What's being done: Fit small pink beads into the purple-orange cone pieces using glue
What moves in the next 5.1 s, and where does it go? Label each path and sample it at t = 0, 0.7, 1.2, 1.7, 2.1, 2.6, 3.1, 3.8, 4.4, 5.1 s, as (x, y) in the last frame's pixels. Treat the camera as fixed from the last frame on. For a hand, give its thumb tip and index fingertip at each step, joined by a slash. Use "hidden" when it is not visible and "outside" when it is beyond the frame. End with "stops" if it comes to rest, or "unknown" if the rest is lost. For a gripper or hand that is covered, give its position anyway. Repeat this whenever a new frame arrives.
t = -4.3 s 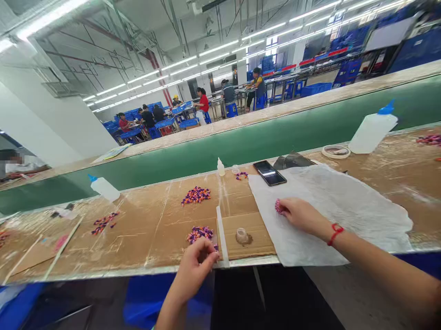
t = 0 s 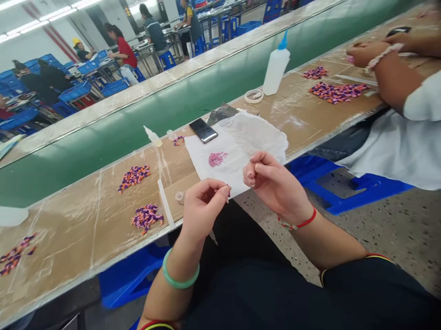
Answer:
purple-orange cone piece: (228, 195) hidden hidden hidden hidden hidden hidden (181, 226) (174, 225) (169, 225)
small pink bead: hidden hidden (245, 197) hidden hidden hidden hidden (191, 221) hidden hidden
left hand: (230, 187)/(229, 194) (243, 193)/(251, 198) (239, 203)/(247, 206) (230, 214)/(236, 205) (212, 205)/(217, 207) (205, 210)/(210, 216) (195, 217)/(197, 224) (189, 225)/(189, 231) (180, 220)/(181, 225) (171, 229)/(170, 226)
right hand: (253, 168)/(253, 162) (252, 193)/(250, 192) (244, 201)/(248, 202) (233, 200)/(229, 204) (223, 199)/(224, 207) (211, 205)/(213, 212) (198, 206)/(202, 216) (195, 219)/(196, 226) (189, 218)/(190, 223) (185, 192)/(189, 194)

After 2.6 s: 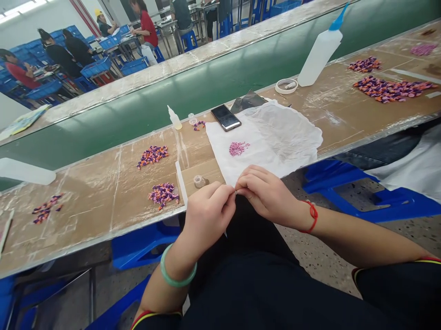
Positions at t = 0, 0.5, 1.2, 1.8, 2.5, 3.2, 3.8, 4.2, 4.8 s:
purple-orange cone piece: hidden hidden (204, 203) (195, 203) (187, 203) (171, 204) (177, 210) (179, 210) (179, 207)
small pink bead: hidden hidden (216, 200) hidden hidden hidden (185, 208) stops
left hand: (231, 192)/(235, 199) (220, 198)/(221, 204) (214, 203)/(213, 210) (205, 198)/(205, 203) (189, 207)/(188, 205) (171, 206)/(172, 206) (180, 213)/(175, 211) (183, 213)/(178, 211) (180, 210)/(179, 209)
right hand: (238, 188)/(239, 196) (225, 187)/(227, 197) (221, 199)/(222, 206) (214, 197)/(215, 202) (203, 176)/(207, 178) (185, 188)/(188, 191) (186, 205)/(189, 210) (190, 205)/(190, 213) (185, 205)/(189, 212)

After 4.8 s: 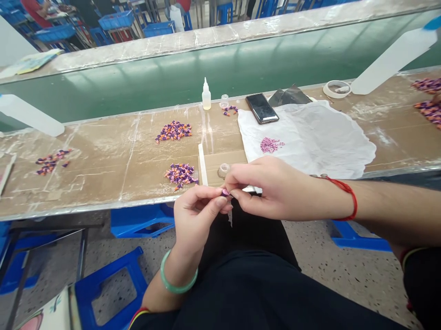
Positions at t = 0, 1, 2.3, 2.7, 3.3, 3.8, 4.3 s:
purple-orange cone piece: hidden hidden hidden (196, 175) (218, 181) (221, 182) (222, 185)
left hand: (229, 197)/(222, 194) (157, 152)/(158, 152) (190, 167)/(188, 168) (196, 174)/(192, 174) (217, 179)/(215, 182) (221, 181)/(218, 182) (220, 184)/(219, 183)
right hand: (233, 192)/(235, 200) (261, 157)/(257, 163) (260, 142)/(266, 143) (273, 141)/(273, 138) (280, 140)/(274, 138) (276, 156)/(272, 157) (270, 160)/(274, 163)

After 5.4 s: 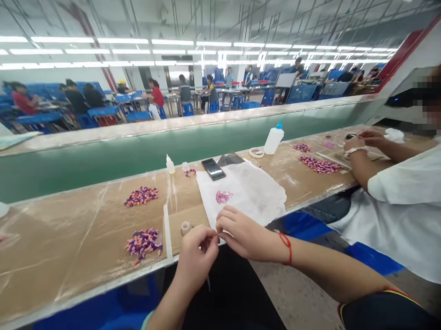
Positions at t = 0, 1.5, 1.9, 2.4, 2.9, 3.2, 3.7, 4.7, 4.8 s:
purple-orange cone piece: hidden hidden hidden (177, 263) (175, 262) (166, 256) (171, 263) (176, 260) (176, 259)
small pink bead: hidden hidden (202, 248) hidden hidden hidden (175, 257) (179, 256) (179, 257)
left hand: (214, 235)/(217, 245) (203, 261)/(203, 275) (194, 253)/(196, 260) (176, 263)/(176, 263) (175, 265)/(174, 262) (167, 260)/(165, 256) (176, 268)/(166, 267) (178, 266)/(172, 266) (177, 266)/(173, 267)
right hand: (222, 231)/(221, 239) (215, 256)/(216, 263) (206, 247)/(208, 254) (189, 224)/(190, 226) (192, 223)/(191, 226) (181, 229)/(184, 233) (173, 260)/(180, 262) (183, 255)/(188, 265) (182, 255)/(187, 265)

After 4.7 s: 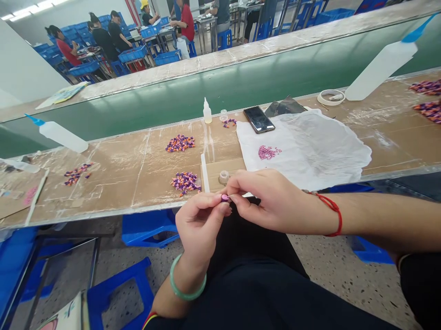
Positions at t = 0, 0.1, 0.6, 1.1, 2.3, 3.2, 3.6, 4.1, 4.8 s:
purple-orange cone piece: hidden hidden hidden hidden (194, 157) (239, 195) (239, 199) (259, 199) (256, 197)
left hand: (227, 203)/(222, 202) (226, 203)/(223, 203) (225, 196)/(220, 195) (193, 181)/(195, 180) (194, 158)/(192, 159) (244, 186)/(242, 189) (243, 191)/(241, 194) (260, 189)/(259, 178) (259, 186)/(255, 189)
right hand: (233, 195)/(238, 205) (232, 195)/(237, 205) (228, 189)/(233, 197) (261, 160)/(259, 162) (271, 166)/(271, 168) (267, 164)/(266, 166) (263, 167)/(263, 171) (259, 176)/(261, 180) (255, 184)/(256, 189)

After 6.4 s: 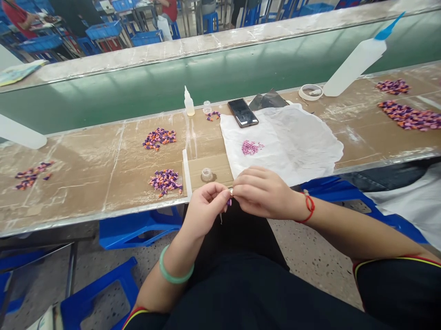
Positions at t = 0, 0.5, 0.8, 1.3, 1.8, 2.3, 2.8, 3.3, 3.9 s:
purple-orange cone piece: (229, 202) (216, 196) (209, 193) (199, 190) (197, 190) (187, 187) (201, 199) (206, 197) (202, 192)
small pink bead: hidden hidden hidden hidden hidden (195, 183) (207, 196) (210, 195) (206, 191)
left hand: (235, 191)/(227, 201) (222, 193)/(223, 205) (218, 191)/(220, 202) (199, 191)/(200, 190) (199, 191)/(198, 192) (191, 191)/(185, 189) (204, 203)/(198, 200) (209, 202)/(204, 201) (205, 196)/(200, 195)
right hand: (237, 195)/(237, 200) (230, 194)/(232, 199) (225, 193)/(228, 197) (216, 173)/(221, 173) (211, 171)/(213, 169) (196, 184)/(200, 185) (210, 196)/(211, 200) (212, 198)/(216, 203) (209, 191)/(211, 198)

